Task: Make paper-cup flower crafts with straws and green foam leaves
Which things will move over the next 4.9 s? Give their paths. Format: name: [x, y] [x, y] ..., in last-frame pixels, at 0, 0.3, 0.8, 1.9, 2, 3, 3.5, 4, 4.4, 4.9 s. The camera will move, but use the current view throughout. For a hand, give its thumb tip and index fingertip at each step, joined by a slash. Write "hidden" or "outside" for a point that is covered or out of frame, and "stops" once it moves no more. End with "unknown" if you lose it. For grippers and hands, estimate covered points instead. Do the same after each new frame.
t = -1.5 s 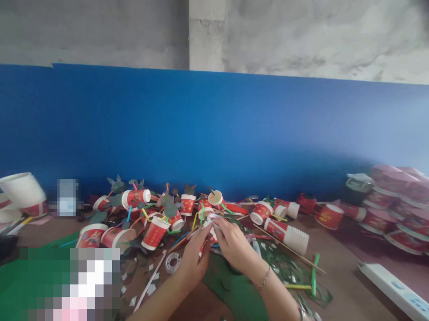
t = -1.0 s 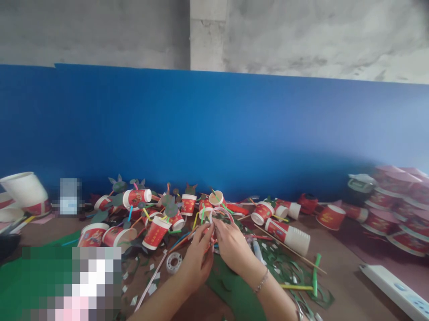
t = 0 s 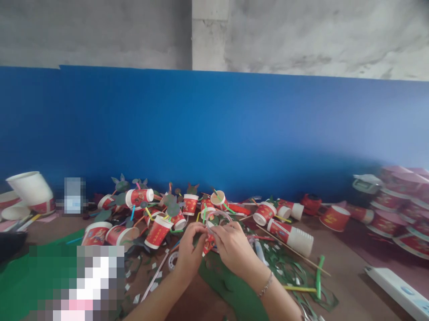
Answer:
red paper cup with orange and green straws: [208, 241] [208, 241] [208, 241] [208, 241] [208, 241] [208, 241] [208, 241] [205, 237] [201, 241] [198, 247]
curled white tape strip: [219, 217] [218, 216] [220, 218] hidden hidden [267, 253] stops
left hand: [204, 233]/[207, 236] [208, 234]/[208, 237] [206, 233]/[207, 238] [206, 236]/[206, 240] [203, 235]/[204, 240] [214, 237]/[212, 242] [214, 238]/[216, 235] [204, 230]/[200, 216] [193, 236]/[200, 220] [196, 222]/[194, 220]
right hand: [217, 232]/[211, 236] [217, 233]/[211, 237] [217, 233]/[211, 239] [214, 233]/[210, 244] [217, 231]/[214, 244] [219, 238]/[213, 235] [223, 233]/[216, 233] [223, 228]/[216, 226] [218, 237]/[211, 225] [219, 243]/[204, 229]

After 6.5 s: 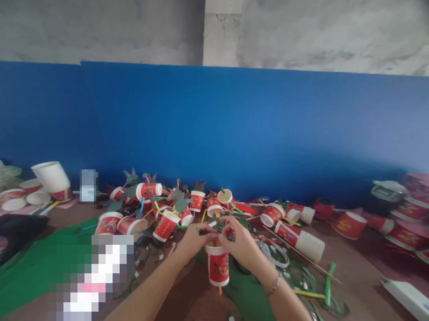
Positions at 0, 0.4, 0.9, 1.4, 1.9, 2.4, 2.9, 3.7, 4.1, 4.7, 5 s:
red paper cup with orange and green straws: [218, 264] [212, 259] [217, 257] [222, 253] [221, 262] [220, 264] [220, 264] [220, 264] [220, 262] [225, 271] [223, 287]
left hand: [216, 236]/[217, 236] [213, 232]/[215, 227] [217, 234]/[217, 233] [217, 238]/[219, 238] [216, 241]/[219, 243] [216, 242]/[217, 245] [213, 242]/[218, 243] [213, 243]/[220, 245] [214, 241]/[221, 245] [222, 249]/[223, 252] [222, 262]/[223, 259]
right hand: [224, 236]/[219, 221] [223, 241]/[218, 217] [226, 238]/[221, 212] [224, 233]/[223, 210] [226, 234]/[219, 213] [227, 238]/[216, 218] [226, 239]/[216, 218] [224, 236]/[216, 214] [223, 235]/[219, 211] [223, 244]/[228, 246] [222, 254]/[226, 254]

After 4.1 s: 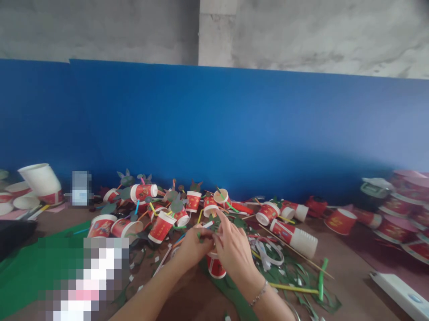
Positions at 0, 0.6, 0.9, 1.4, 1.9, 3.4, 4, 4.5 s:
red paper cup with orange and green straws: [216, 262] [221, 270] [219, 287] [218, 288] [217, 269] [214, 247] stops
left hand: [211, 241]/[217, 244] [219, 248]/[220, 252] [218, 262]/[219, 259] [216, 260]/[217, 254] [215, 247]/[217, 249] [209, 240]/[215, 235] stops
right hand: [219, 235]/[215, 211] [219, 243]/[224, 246] [218, 254]/[222, 254] [219, 248]/[220, 252] [221, 236]/[221, 240] [218, 236]/[216, 245] stops

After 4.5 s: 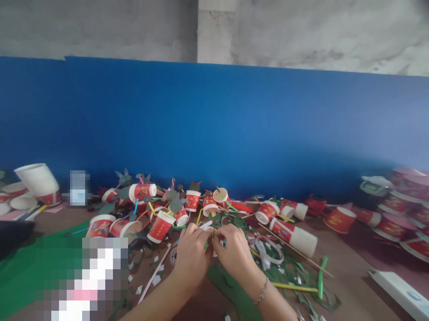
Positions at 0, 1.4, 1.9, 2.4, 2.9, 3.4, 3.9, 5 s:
red paper cup with orange and green straws: [212, 247] [213, 248] [213, 256] [216, 250] [220, 269] [226, 277] [220, 263] [215, 256]
dark green foam leaf cutout: hidden hidden hidden hidden hidden hidden [219, 219] [230, 215]
left hand: [210, 240]/[215, 233] [209, 241]/[214, 235] [208, 238]/[212, 241] [212, 241]/[216, 241] [216, 256]/[221, 238] [222, 268]/[211, 215] [218, 246]/[219, 246] [217, 236]/[217, 235]
right hand: [218, 237]/[216, 246] [216, 236]/[216, 248] [223, 234]/[222, 241] [239, 223]/[231, 218] [217, 240]/[213, 240] [218, 248]/[212, 249] [226, 222]/[226, 222] [230, 220]/[227, 219]

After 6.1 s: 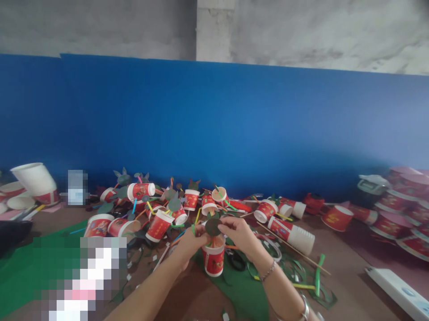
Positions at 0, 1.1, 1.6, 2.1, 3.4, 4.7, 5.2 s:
red paper cup with orange and green straws: [214, 257] [215, 256] [214, 261] [214, 264] [213, 263] [195, 239] [194, 239]
dark green foam leaf cutout: [213, 226] [214, 226] [213, 228] [215, 228] [213, 225] [192, 213] [192, 213]
left hand: [216, 239]/[217, 234] [215, 238]/[216, 234] [216, 236]/[215, 232] [216, 241]/[217, 236] [214, 232]/[211, 237] [196, 216]/[194, 215] [194, 215]/[190, 210]
right hand: [218, 226]/[213, 227] [219, 226]/[214, 229] [218, 228]/[216, 232] [218, 236]/[222, 241] [217, 235]/[212, 228] [223, 254]/[217, 255] [219, 260]/[212, 253]

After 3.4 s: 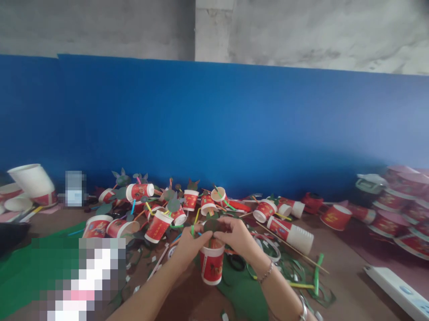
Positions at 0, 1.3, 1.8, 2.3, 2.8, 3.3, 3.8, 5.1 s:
red paper cup with orange and green straws: [212, 263] [194, 240] [193, 240] [199, 250] [203, 254] stops
curled white tape strip: [268, 247] [268, 247] [268, 247] [268, 247] [268, 247] [260, 241] [254, 236] [218, 222]
dark green foam leaf cutout: [212, 226] [191, 214] [191, 214] [197, 221] [197, 225] hidden hidden hidden
small green foam piece: hidden hidden [212, 249] [218, 236] [224, 222] [215, 230] [209, 227] [211, 230]
left hand: [213, 232]/[210, 237] [195, 216]/[193, 215] [193, 215]/[189, 211] [196, 223]/[196, 221] [195, 220]/[194, 207] [208, 234]/[215, 231] [212, 232]/[214, 225] [209, 234]/[216, 226]
right hand: [216, 235]/[211, 229] [222, 254]/[216, 256] [218, 260]/[212, 253] [224, 247]/[219, 249] [229, 226]/[224, 225] [239, 233]/[235, 234] [248, 233]/[246, 233] [221, 232]/[216, 229]

